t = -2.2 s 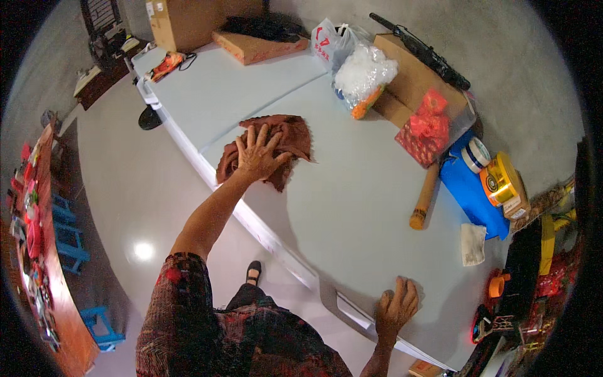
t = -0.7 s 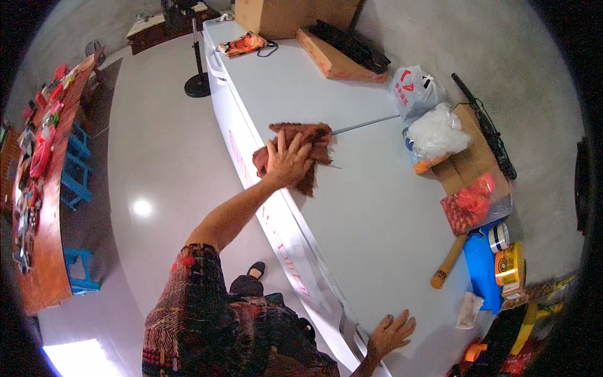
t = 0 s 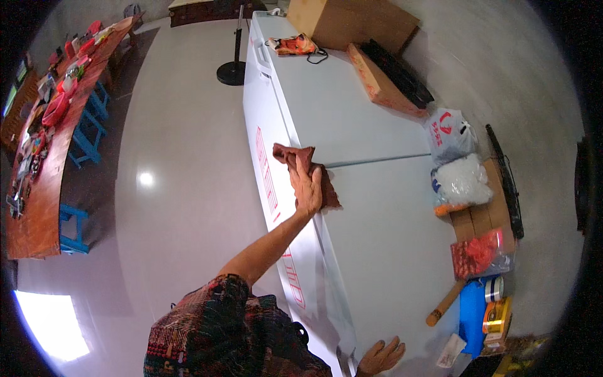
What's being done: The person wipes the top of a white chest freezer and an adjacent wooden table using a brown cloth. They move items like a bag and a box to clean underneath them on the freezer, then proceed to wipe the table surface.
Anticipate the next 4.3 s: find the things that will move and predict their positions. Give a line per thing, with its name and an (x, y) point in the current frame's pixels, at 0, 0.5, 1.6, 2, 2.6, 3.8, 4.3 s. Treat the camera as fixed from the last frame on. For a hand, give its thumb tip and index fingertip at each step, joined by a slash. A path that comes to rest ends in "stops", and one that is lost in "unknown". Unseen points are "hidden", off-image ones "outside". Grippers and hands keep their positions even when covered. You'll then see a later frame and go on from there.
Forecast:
brown cloth: (307, 173) (280, 115) (326, 312) (329, 359) outside outside hidden
left hand: (320, 170)/(297, 153) (276, 105)/(275, 108) (329, 330)/(331, 317) (346, 360)/(346, 354) (384, 370)/(403, 350) outside outside
right hand: (380, 340)/(397, 334) (367, 297)/(374, 294) outside outside (384, 365)/(405, 367) outside unknown

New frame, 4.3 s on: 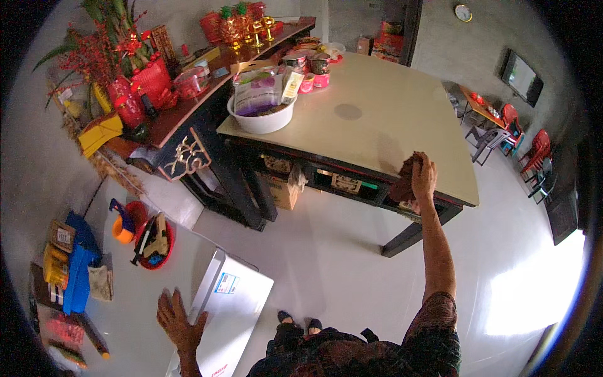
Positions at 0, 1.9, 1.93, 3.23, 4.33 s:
brown cloth: (409, 181) (319, 149) (323, 150) (346, 115) (378, 136)
left hand: (202, 315)/(175, 293) (296, 140)/(281, 132) (296, 139)/(283, 131) (325, 146)/(313, 129) (328, 136)/(315, 118)
right hand: (414, 164)/(417, 155) (298, 159)/(289, 145) (302, 163)/(291, 149) (330, 115)/(324, 106) (358, 143)/(351, 129)

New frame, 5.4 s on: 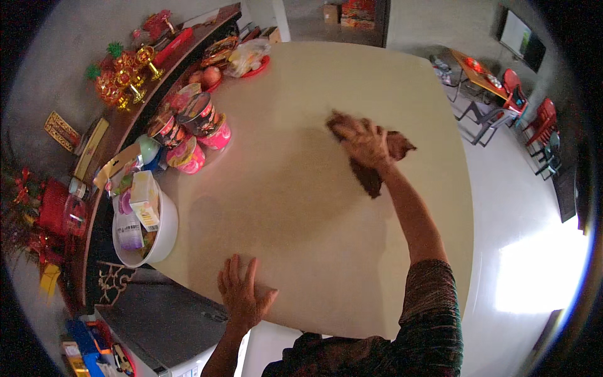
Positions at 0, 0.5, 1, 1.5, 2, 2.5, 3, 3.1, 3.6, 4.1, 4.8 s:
brown cloth: (371, 149) (323, 163) (354, 294) (379, 243) (425, 157) (425, 197) (294, 260) (279, 262) (401, 299) (450, 277) (446, 184)
left hand: (275, 292)/(254, 262) (274, 287)/(252, 259) (270, 275)/(253, 249) (280, 275)/(255, 252) (280, 289)/(255, 263) (284, 278)/(258, 255) (277, 309)/(251, 286) (276, 314)/(251, 290) (366, 318)/(355, 298) (402, 290)/(386, 276) (407, 299)/(394, 282)
right hand: (343, 146)/(339, 127) (294, 156)/(293, 137) (316, 307)/(301, 296) (346, 247)/(334, 233) (403, 147)/(402, 129) (403, 180)/(408, 161) (256, 265)/(248, 246) (246, 278)/(234, 261) (364, 317)/(359, 305) (437, 283)/(436, 276) (433, 176)/(436, 155)

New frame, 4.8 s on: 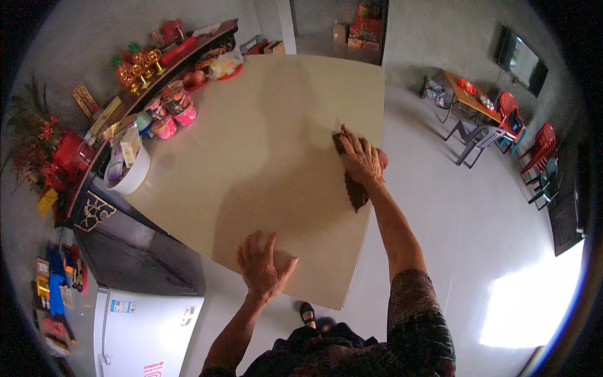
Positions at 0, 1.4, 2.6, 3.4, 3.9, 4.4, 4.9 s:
brown cloth: (358, 166) (340, 123) (289, 108) (247, 132) (233, 117) (300, 71) (301, 80)
left hand: (294, 262)/(273, 234) (292, 253)/(261, 236) (286, 177)/(259, 173) (294, 167)/(262, 171) (296, 177)/(263, 175) (295, 185)/(263, 178) (293, 174)/(262, 173)
right hand: (344, 157)/(344, 137) (320, 127)/(313, 110) (276, 118)/(263, 109) (231, 142)/(221, 126) (220, 126)/(209, 119) (287, 71)/(284, 62) (285, 83)/(281, 72)

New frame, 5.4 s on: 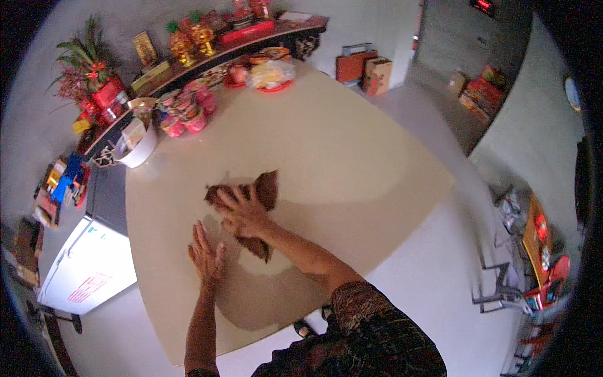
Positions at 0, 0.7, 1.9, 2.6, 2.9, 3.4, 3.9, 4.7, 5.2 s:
brown cloth: (248, 205) (395, 217) (388, 173) (341, 110) (321, 131) (391, 152) (319, 189) (190, 336) (287, 294)
left hand: (225, 241)/(199, 223) (231, 240)/(213, 221) (313, 232)/(294, 210) (324, 232)/(301, 212) (321, 231)/(300, 211) (308, 240)/(289, 216) (195, 332)/(171, 329) (165, 359)/(159, 349) (248, 314)/(221, 319)
right hand: (226, 226)/(216, 204) (374, 221)/(371, 203) (378, 195)/(364, 182) (323, 111)/(320, 98) (302, 140)/(293, 126) (374, 156)/(369, 138) (293, 196)/(291, 171) (196, 357)/(174, 358) (296, 315)/(278, 328)

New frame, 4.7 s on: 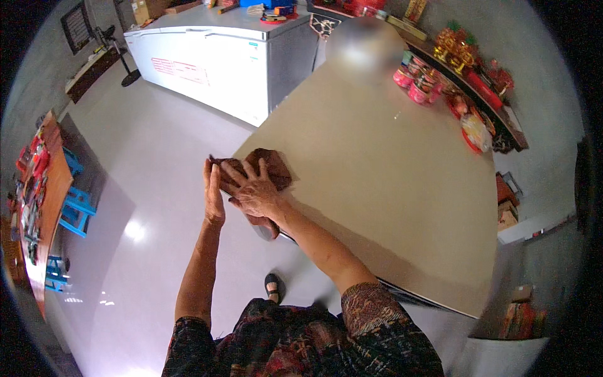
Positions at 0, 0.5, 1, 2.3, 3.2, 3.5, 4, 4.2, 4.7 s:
brown cloth: (256, 183) (368, 246) (429, 281) (295, 213) (269, 207) (269, 216) (237, 156) (257, 189) (284, 162)
left hand: (214, 169)/(211, 159) (325, 225)/(305, 204) (328, 249)/(313, 232) (184, 274)/(179, 266) (160, 261)/(159, 255) (154, 238)/(155, 234) (176, 202)/(180, 196) (178, 197)/(183, 191) (186, 189)/(191, 185)
right hand: (232, 200)/(218, 178) (349, 265)/(333, 257) (415, 291)/(409, 285) (281, 215)/(285, 210) (276, 210)/(259, 203) (265, 227)/(261, 219) (230, 164)/(230, 149) (246, 195)/(252, 174) (263, 156)/(282, 140)

